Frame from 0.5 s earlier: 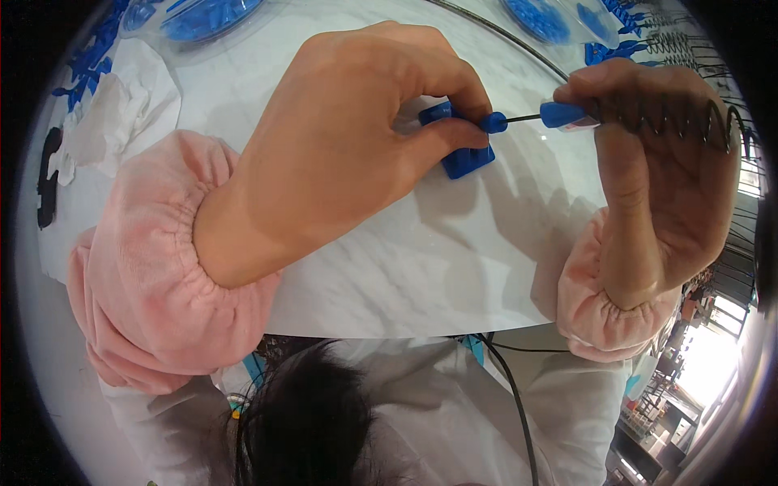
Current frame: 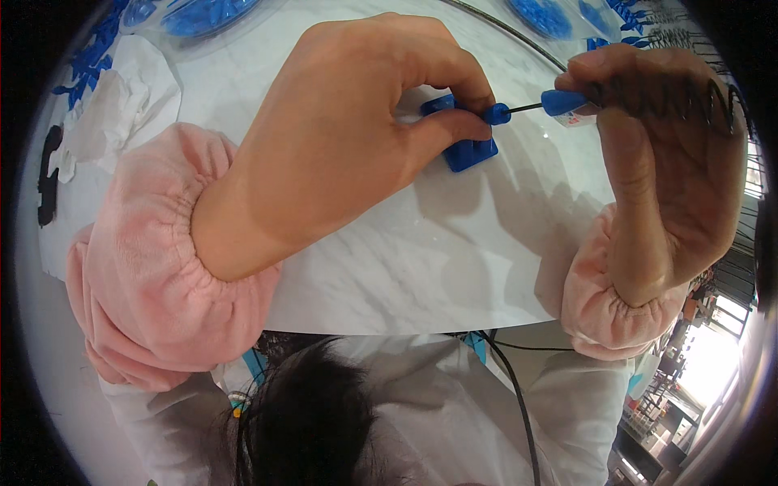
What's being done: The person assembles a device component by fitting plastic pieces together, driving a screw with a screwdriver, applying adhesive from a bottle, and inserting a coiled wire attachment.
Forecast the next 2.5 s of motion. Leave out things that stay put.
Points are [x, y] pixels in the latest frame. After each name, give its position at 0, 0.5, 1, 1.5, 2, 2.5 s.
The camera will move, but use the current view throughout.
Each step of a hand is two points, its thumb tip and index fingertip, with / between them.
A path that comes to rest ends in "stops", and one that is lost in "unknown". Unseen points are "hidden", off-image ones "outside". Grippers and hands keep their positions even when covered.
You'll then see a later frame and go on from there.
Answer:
black coiled wire with blue cone: [638, 95] [616, 88] [596, 67] [591, 48] [577, 48] [555, 38]
small blue plastic connector: [495, 115] [500, 117] [488, 104] [491, 87] [483, 87] [475, 79]
left hand: [464, 126]/[472, 103] [469, 131]/[477, 105] [462, 124]/[462, 105] [465, 108]/[464, 81] [458, 112]/[463, 87] [470, 98]/[477, 74]
right hand: [622, 115]/[632, 48] [592, 112]/[600, 45] [553, 94]/[559, 13] [526, 92]/outside [508, 82]/[527, 11] [507, 80]/outside

